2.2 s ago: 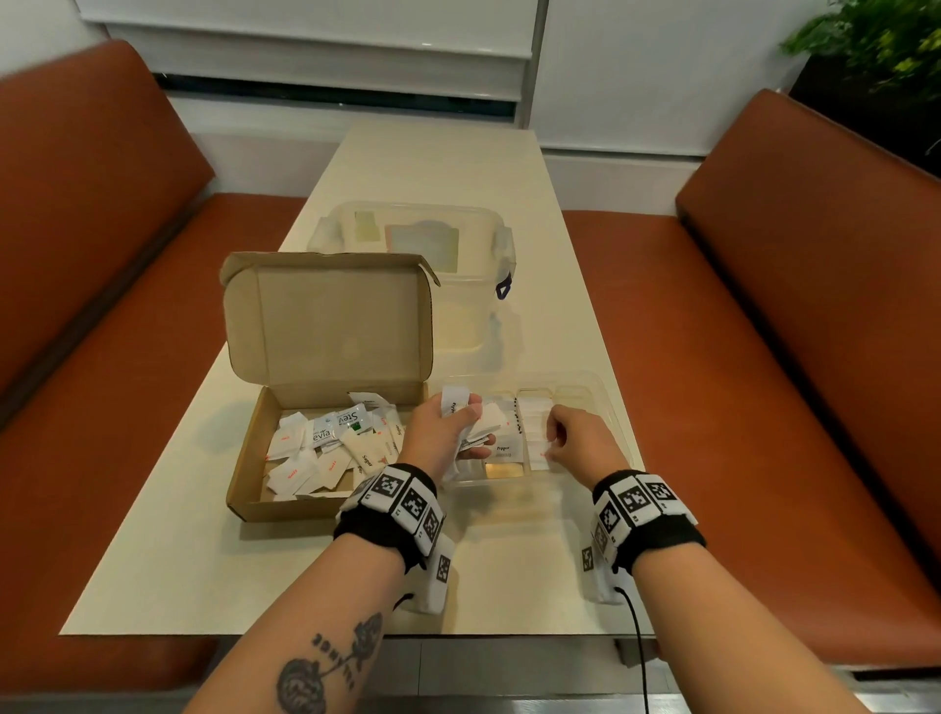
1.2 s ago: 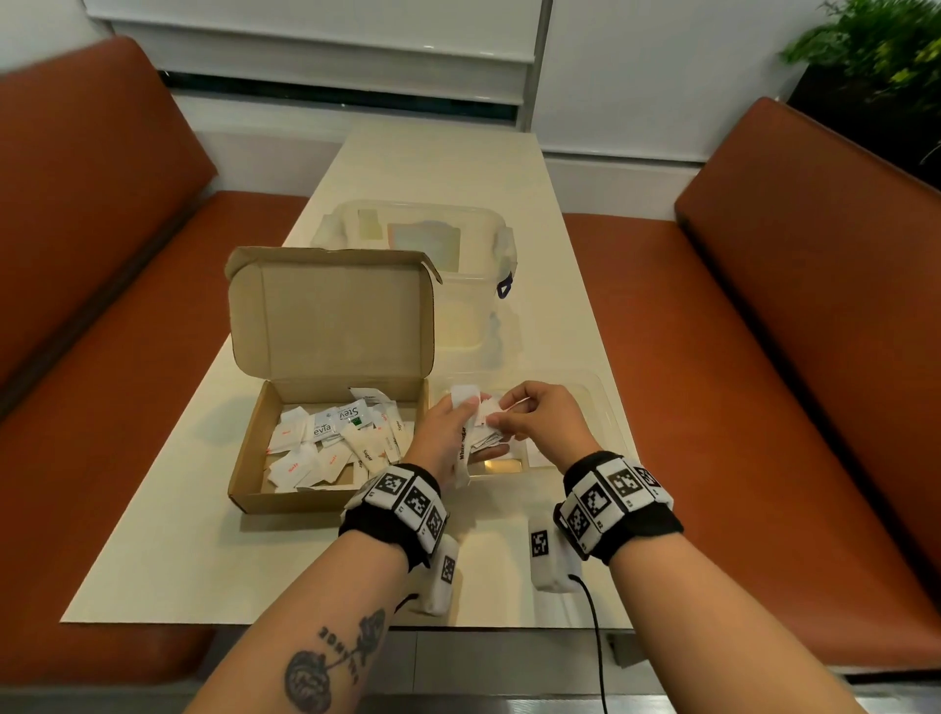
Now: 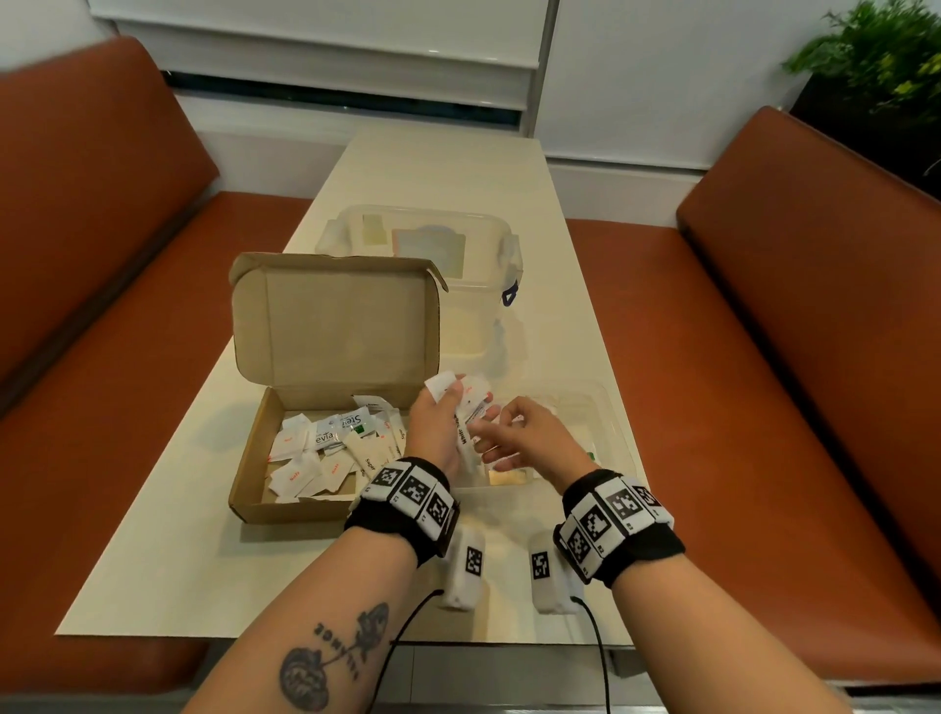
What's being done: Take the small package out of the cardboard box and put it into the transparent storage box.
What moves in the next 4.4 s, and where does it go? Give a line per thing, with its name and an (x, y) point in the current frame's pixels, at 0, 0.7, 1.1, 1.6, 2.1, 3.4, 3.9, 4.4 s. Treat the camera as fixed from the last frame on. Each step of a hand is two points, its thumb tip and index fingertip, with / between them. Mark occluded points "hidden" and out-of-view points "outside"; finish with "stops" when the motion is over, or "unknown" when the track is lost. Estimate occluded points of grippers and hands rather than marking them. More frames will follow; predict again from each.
bunch of white sachets: (463, 397) (407, 385) (458, 407) (449, 406) (443, 407) (417, 402) (424, 401) (439, 404)
narrow white stick packet: (465, 437) (471, 410) (484, 402) (474, 391) (473, 402) (449, 448) (452, 449) hidden
left hand: (460, 385)/(469, 378) (398, 377)/(400, 368) (464, 395)/(476, 388) (458, 397)/(466, 388) (443, 397)/(450, 392) (418, 385)/(423, 389) (421, 385)/(428, 387) (437, 393)/(444, 388)
right hand: (469, 422)/(498, 423) (486, 416)/(484, 413) (474, 396)/(483, 375) (470, 385)/(476, 379) (476, 420)/(472, 402) (460, 441)/(453, 436) (455, 447)/(451, 427) (452, 451)/(447, 428)

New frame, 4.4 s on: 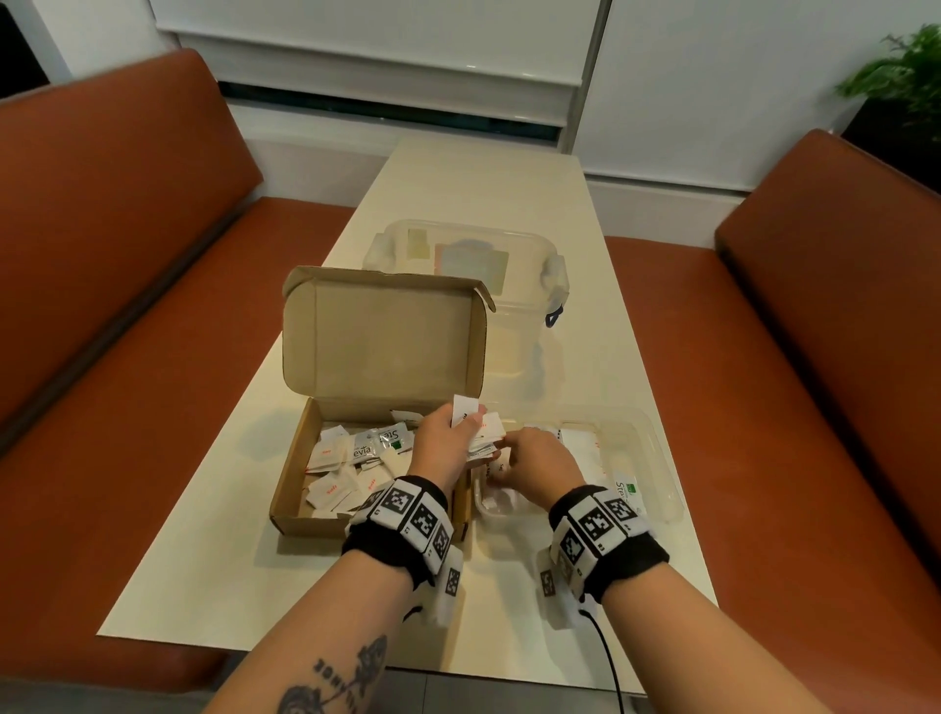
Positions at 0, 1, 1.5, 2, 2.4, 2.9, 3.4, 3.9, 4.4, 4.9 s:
bunch of white sachets: (479, 425) (527, 444) (527, 446) (530, 448) (534, 454) (545, 463) (523, 445) (519, 445) (506, 436) (509, 437)
white sachet with red print: hidden (595, 459) (584, 483) (583, 486) hidden hidden hidden hidden hidden hidden
white sachet with black print: hidden hidden hidden hidden hidden (538, 440) (566, 440) (544, 441) (538, 474) (537, 476)
left hand: (478, 414)/(485, 409) (527, 430)/(536, 428) (526, 431)/(537, 429) (530, 433)/(542, 431) (532, 434)/(546, 432) (561, 465)/(566, 447) (513, 439)/(542, 425) (524, 426)/(529, 422) (505, 420)/(518, 413) (507, 421)/(520, 415)
right hand: (489, 474)/(484, 449) (608, 453)/(612, 445) (592, 483)/(602, 482) (589, 491)/(607, 484) (551, 449)/(559, 446) (546, 438)/(543, 431) (570, 418)/(555, 416) (546, 443)/(551, 436) (540, 467)/(541, 468) (544, 475)/(541, 468)

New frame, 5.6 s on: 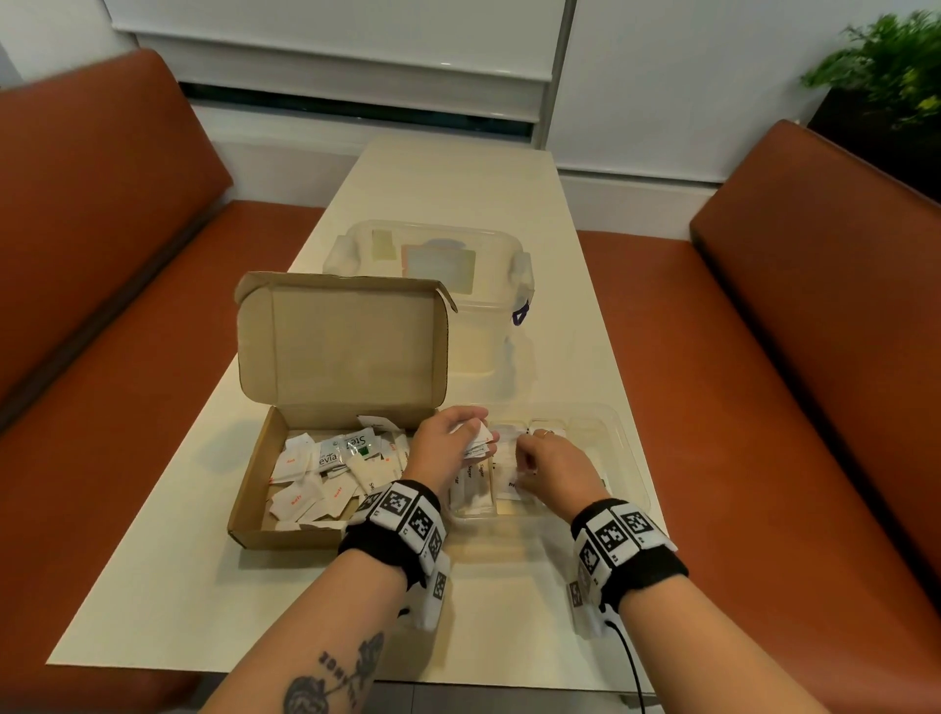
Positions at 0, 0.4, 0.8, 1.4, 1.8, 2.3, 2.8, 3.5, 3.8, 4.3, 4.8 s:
bunch of white sachets: (478, 440) (486, 443) (504, 457) (531, 462) (534, 466) (516, 459) (513, 455) (526, 461) (515, 456) (504, 450) (505, 453)
white sachet with red print: hidden hidden hidden (544, 442) (551, 456) (565, 474) (552, 489) hidden hidden hidden hidden
white sachet with red print: hidden hidden hidden hidden hidden hidden hidden (537, 455) (542, 457) (559, 476) (553, 491)
left hand: (475, 423)/(490, 417) (483, 449)/(502, 419) (517, 476)/(482, 394) (521, 471)/(539, 453) (542, 449)/(549, 451) (515, 448)/(528, 438) (503, 452)/(524, 432) (525, 487)/(524, 408) (518, 479)/(512, 411) (503, 466)/(492, 406) (502, 468)/(495, 408)
right hand: (525, 473)/(523, 469) (519, 423)/(516, 427) (509, 466)/(502, 437) (557, 445)/(548, 429) (563, 457)/(552, 439) (580, 466)/(580, 464) (563, 488)/(573, 479) (544, 443)/(542, 435) (550, 449)/(558, 451) (570, 467)/(577, 470) (561, 493)/(575, 480)

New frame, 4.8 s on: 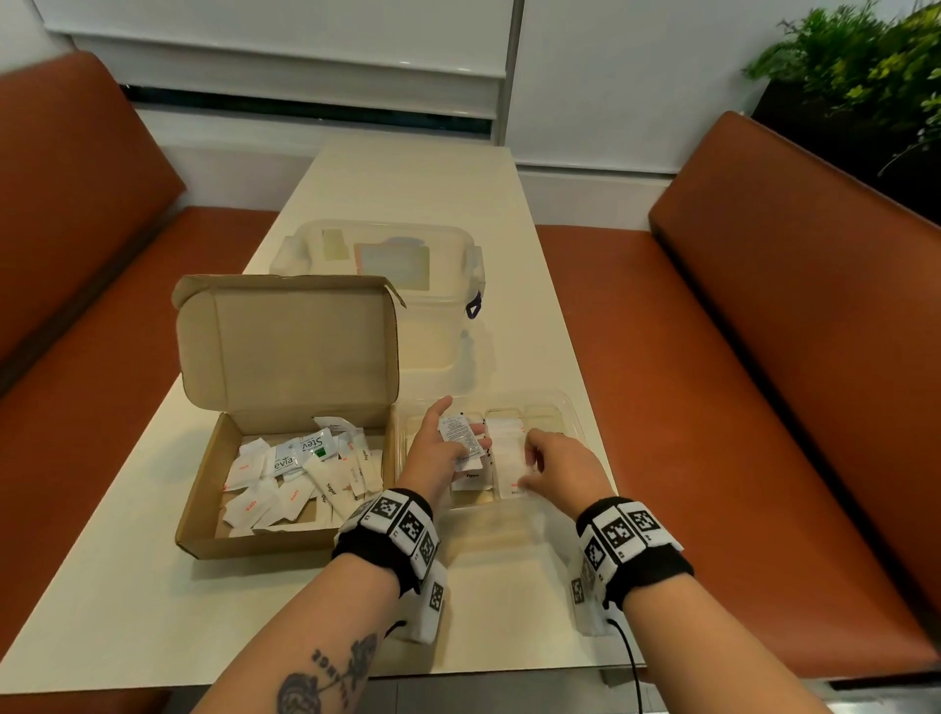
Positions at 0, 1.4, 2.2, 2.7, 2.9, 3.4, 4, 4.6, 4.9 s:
bunch of white sachets: (463, 445) (475, 459) (487, 456) (487, 454) (483, 450) (469, 451) stops
silver and green Stevia sachet: (457, 431) (513, 419) (517, 444) (524, 440) (547, 427) (538, 445) (538, 445) (547, 450) (547, 450)
left hand: (460, 460)/(452, 402) (477, 462)/(493, 426) (517, 434)/(513, 426) (508, 438)/(509, 433) (505, 431)/(505, 428) (473, 433)/(484, 426) stops
right hand: (519, 480)/(532, 467) (525, 416)/(522, 411) (528, 435)/(527, 412) (527, 432)/(527, 402) (554, 434)/(555, 426) (562, 443)/(540, 443) (555, 450)/(543, 461) (592, 440)/(581, 429) (596, 445)/(585, 436)

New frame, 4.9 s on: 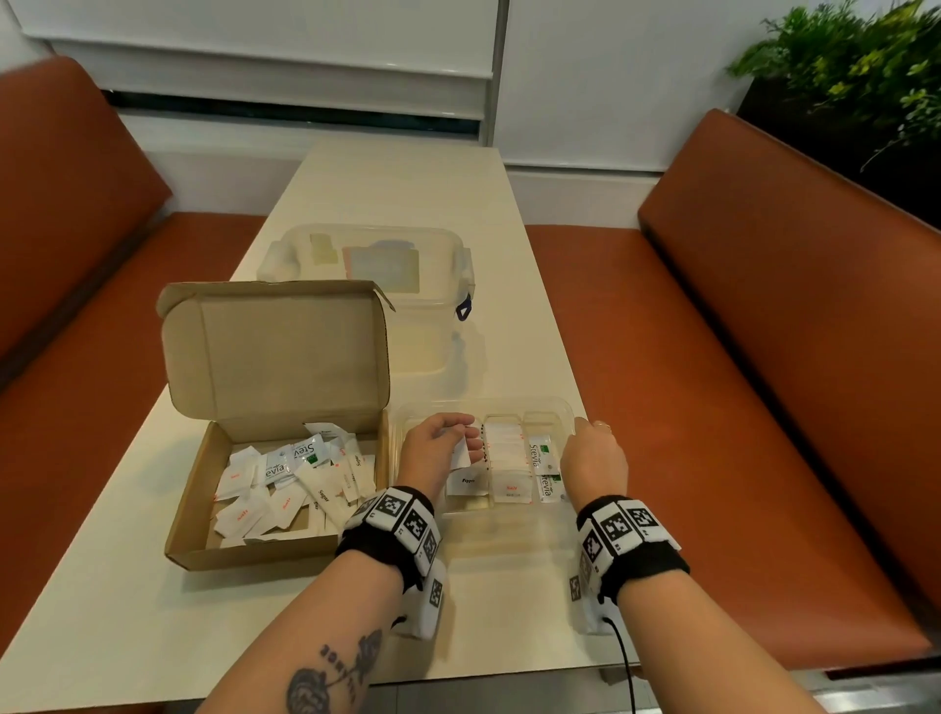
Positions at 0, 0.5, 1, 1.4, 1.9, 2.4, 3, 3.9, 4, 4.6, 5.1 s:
handful of white sachets and stick packets: hidden hidden hidden hidden hidden hidden hidden (308, 435) (301, 433) (325, 436) (346, 443)
left hand: (461, 431)/(473, 424) (450, 431)/(442, 385) (408, 418)/(415, 401) (381, 445)/(392, 411) (383, 446)/(394, 411) (314, 407)/(323, 408) (257, 419)/(263, 416) (302, 426)/(321, 421) (292, 425)/(311, 417) (334, 415)/(345, 417) (352, 422)/(369, 421)
right hand: (589, 444)/(577, 436) (468, 429)/(479, 422) (512, 471)/(509, 473) (521, 478)/(510, 470) (516, 482)/(514, 477) (341, 461)/(348, 460) (318, 483)/(342, 426) (319, 467)/(311, 421) (329, 469)/(335, 437) (325, 439)/(332, 411) (377, 448)/(370, 412)

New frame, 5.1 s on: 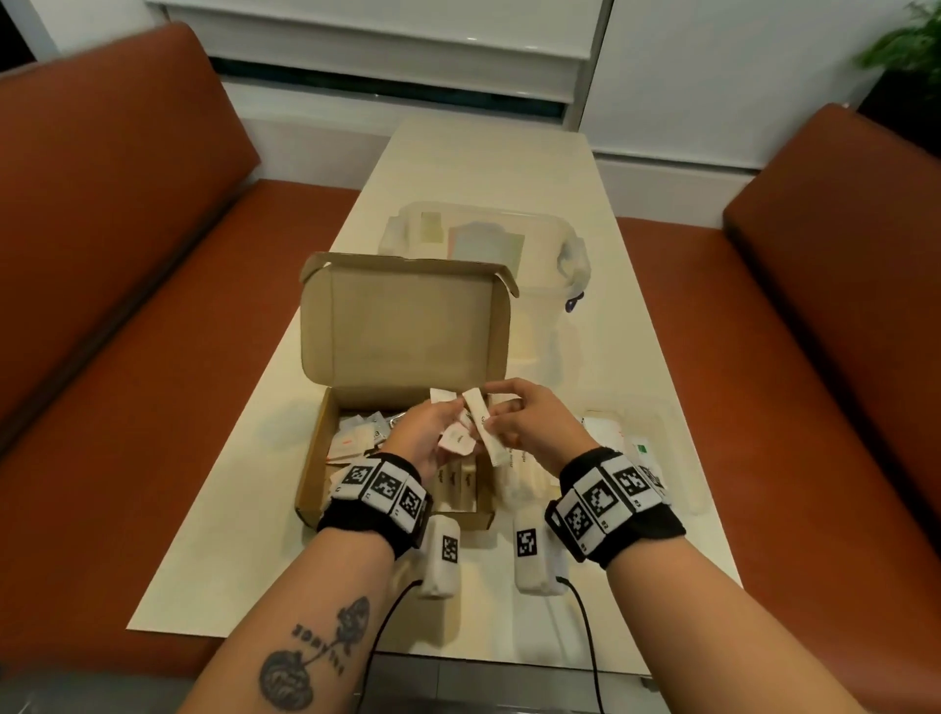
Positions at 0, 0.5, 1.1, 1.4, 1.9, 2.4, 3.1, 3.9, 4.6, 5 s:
handful of white sachets and stick packets: (454, 423) (446, 426) (434, 429) (437, 424) (463, 414) (467, 388) (486, 387) hidden hidden hidden
narrow white stick packet: (501, 399) (547, 411) (518, 449) (518, 448) hidden hidden hidden hidden hidden hidden
long white stick packet: (485, 425) (474, 434) (461, 438) (466, 438) (491, 421) (517, 424) (503, 433) hidden hidden hidden
left hand: (463, 402)/(477, 403) (458, 427)/(459, 408) (444, 427)/(447, 408) (447, 423)/(451, 405) (475, 410)/(483, 388) (474, 394)/(486, 383) (505, 390)/(504, 390) (513, 433)/(507, 430) (526, 432)/(524, 439) (535, 431)/(519, 432)
right hand: (492, 432)/(483, 395) (539, 422)/(538, 408) (519, 451)/(519, 433) (519, 454)/(517, 423) (490, 428)/(500, 427) (545, 392)/(545, 377) (497, 420)/(518, 402) (584, 470)/(577, 456) (586, 466)/(581, 443) (586, 464)/(579, 444)

